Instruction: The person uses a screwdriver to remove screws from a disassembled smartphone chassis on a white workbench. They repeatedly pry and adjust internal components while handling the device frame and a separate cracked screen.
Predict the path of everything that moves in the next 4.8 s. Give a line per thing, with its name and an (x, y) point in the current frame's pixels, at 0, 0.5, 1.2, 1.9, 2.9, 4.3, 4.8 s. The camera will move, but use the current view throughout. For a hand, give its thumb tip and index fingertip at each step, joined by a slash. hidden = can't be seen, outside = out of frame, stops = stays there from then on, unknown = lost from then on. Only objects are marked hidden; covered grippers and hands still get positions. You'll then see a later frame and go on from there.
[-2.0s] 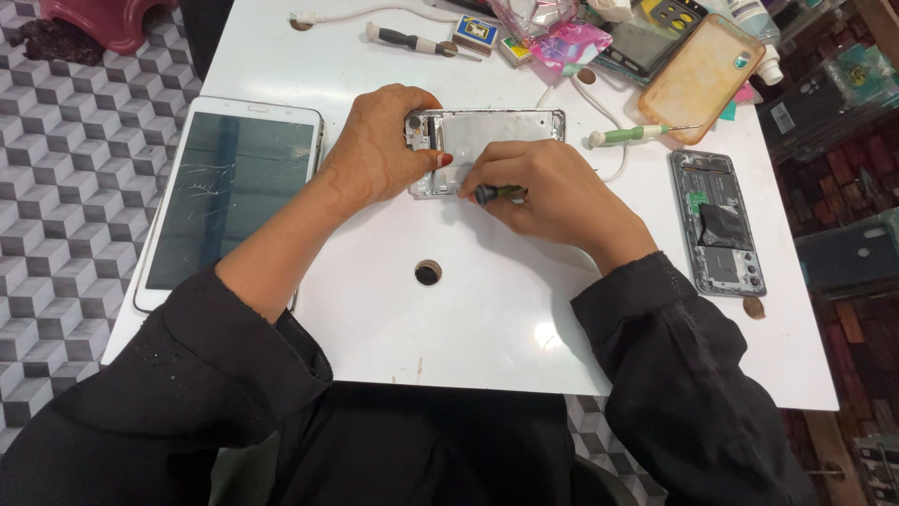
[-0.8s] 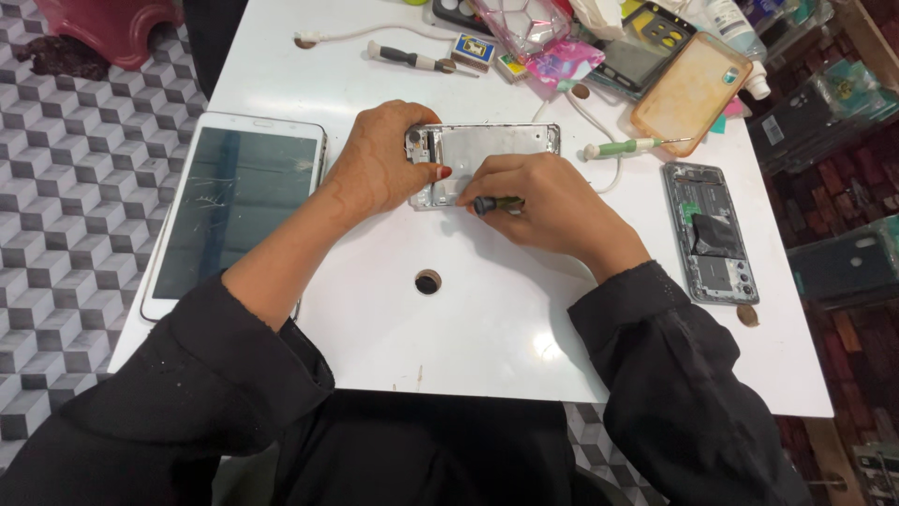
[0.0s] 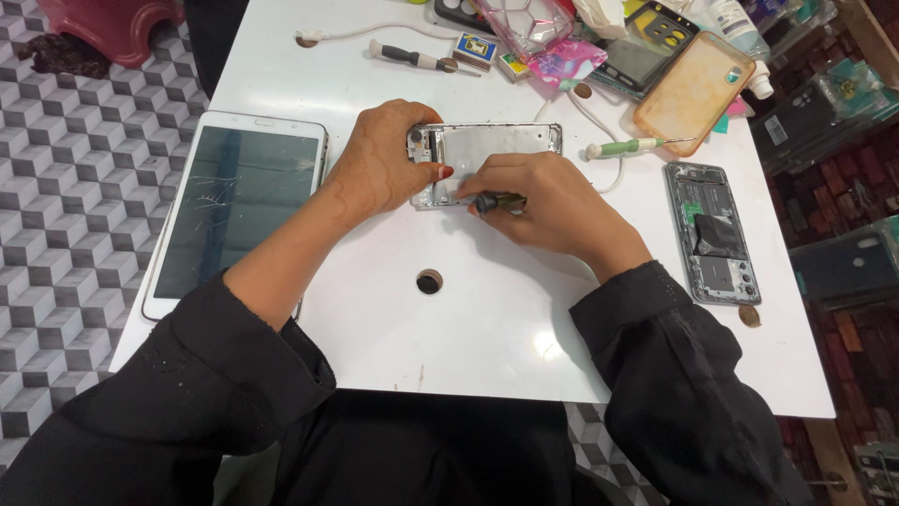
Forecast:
silver smartphone chassis: (485, 164) (486, 163) (483, 165) (495, 189) (471, 278) (452, 289) (452, 289)
black and green screwdriver: (501, 201) (500, 204) (500, 212) (500, 223) (472, 255) (460, 243) (459, 242)
left hand: (449, 176)/(434, 124) (449, 176)/(435, 125) (449, 178)/(433, 128) (451, 234)/(462, 136) (406, 254)/(461, 227) (404, 227)/(428, 200) (405, 228)/(430, 201)
right hand: (482, 216)/(463, 197) (484, 217)/(462, 200) (486, 220)/(464, 206) (483, 238)/(469, 228) (467, 273)/(429, 264) (430, 253)/(416, 243) (430, 253)/(416, 244)

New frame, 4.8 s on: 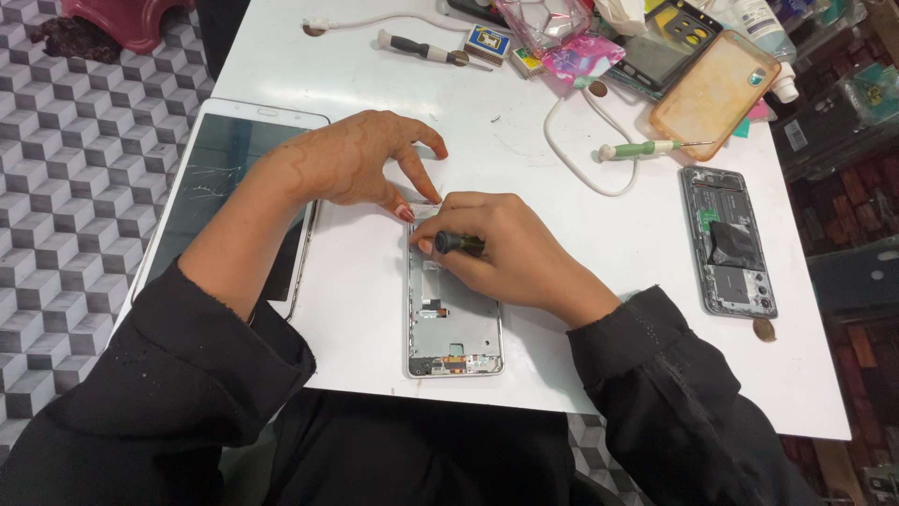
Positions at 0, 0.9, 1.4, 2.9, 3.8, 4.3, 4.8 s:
silver smartphone chassis: (454, 290) (456, 287) (458, 289) (460, 290) (466, 285) (474, 283) (481, 285)
black and green screwdriver: (461, 243) (513, 166) (475, 188) (462, 198) (427, 214) (448, 205) (458, 206)
left hand: (407, 226)/(434, 199) (405, 223)/(438, 203) (408, 224)/(439, 201) (412, 229)/(440, 196) (412, 270)/(476, 228) (418, 266)/(460, 211) (433, 290)/(505, 215)
right hand: (430, 254)/(416, 243) (537, 147)/(511, 133) (474, 181)/(510, 142) (460, 198)/(485, 156) (433, 233)/(430, 180) (452, 203)/(470, 193) (467, 195)/(478, 175)

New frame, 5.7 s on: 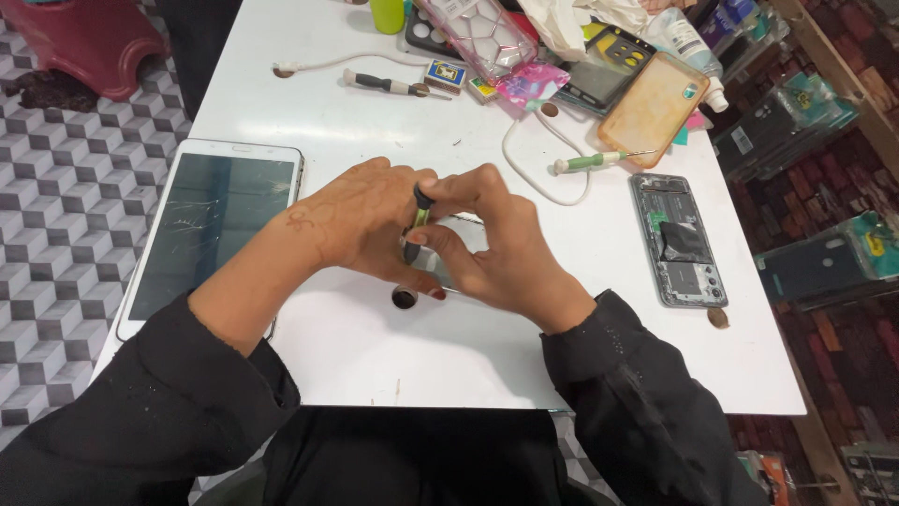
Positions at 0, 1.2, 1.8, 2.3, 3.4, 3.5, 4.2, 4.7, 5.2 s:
silver smartphone chassis: (471, 256) (454, 255) (434, 265) stops
black and green screwdriver: (420, 221) (423, 241) (420, 243) (413, 240) (412, 236) (411, 234) (413, 233) (424, 256) (424, 271)
left hand: (432, 305)/(408, 246) (398, 306)/(432, 233) (401, 309)/(406, 262) (402, 312)/(409, 274) (394, 324)/(456, 242) (394, 326)/(445, 250) (394, 326)/(440, 254) (403, 321)/(420, 258) (405, 325)/(420, 254)
right hand: (415, 234)/(437, 185) (432, 269)/(436, 210) (429, 267)/(426, 206) (422, 268)/(415, 198) (421, 265)/(417, 186) (420, 264)/(418, 185) (422, 263)/(418, 182) (429, 281)/(437, 227) (427, 314)/(454, 264)

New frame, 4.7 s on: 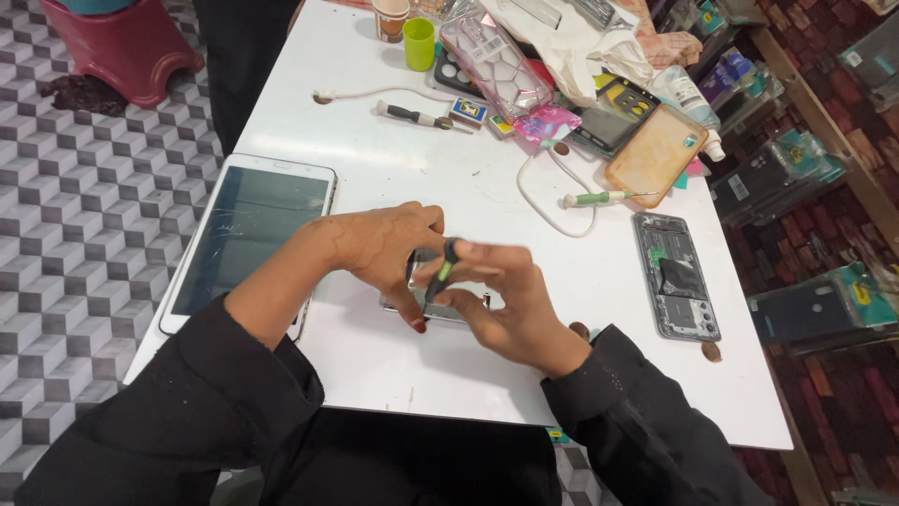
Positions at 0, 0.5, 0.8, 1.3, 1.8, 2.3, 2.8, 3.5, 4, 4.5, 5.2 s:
black and green screwdriver: (442, 274) (443, 288) (460, 277) (452, 282) (451, 283) (452, 286) (455, 276) (485, 227) (479, 230) (494, 223) (504, 230)
left hand: (414, 335)/(432, 277) (416, 339)/(431, 274) (417, 341)/(465, 268) (404, 330)/(465, 266) (397, 338)/(464, 264) (395, 337)/(475, 248) (396, 339)/(472, 252) (374, 166)/(388, 167) (394, 179)/(391, 178) (423, 175)/(417, 176) (472, 230)/(468, 227)
right hand: (444, 298)/(458, 249) (441, 327)/(473, 282) (432, 311)/(486, 247) (443, 304)/(477, 263) (445, 301)/(468, 261) (444, 308)/(475, 268) (440, 289)/(482, 236) (473, 230)/(510, 187) (468, 238)/(506, 195) (497, 209)/(521, 164) (474, 236)/(479, 227)

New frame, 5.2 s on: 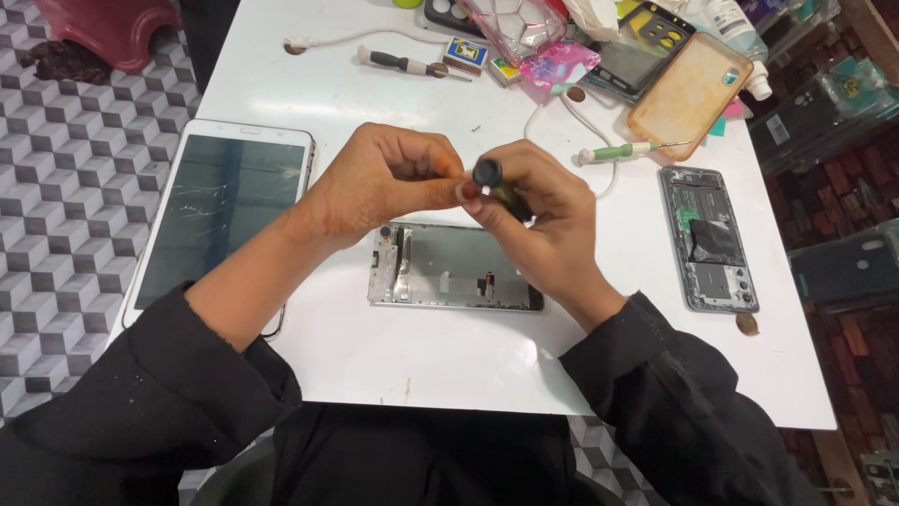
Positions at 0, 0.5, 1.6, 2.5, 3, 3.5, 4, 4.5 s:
silver smartphone chassis: (457, 267) (457, 267) (456, 266) (447, 225) stops
black and green screwdriver: (506, 194) (513, 216) (558, 160) (535, 228) (534, 230) (577, 154) (566, 178) (557, 178)
left hand: (467, 196)/(463, 193) (468, 222)/(456, 218) (439, 334)/(484, 260) (476, 278)/(509, 259) (476, 281)/(504, 261) (474, 285)/(502, 260) (471, 272)/(505, 264) (472, 272)/(505, 265)
right hand: (471, 203)/(476, 192) (464, 215)/(479, 212) (532, 167)/(537, 145) (528, 256)/(521, 235) (527, 256)/(521, 233) (547, 170)/(545, 156) (566, 179)/(595, 123) (557, 182)/(581, 130)

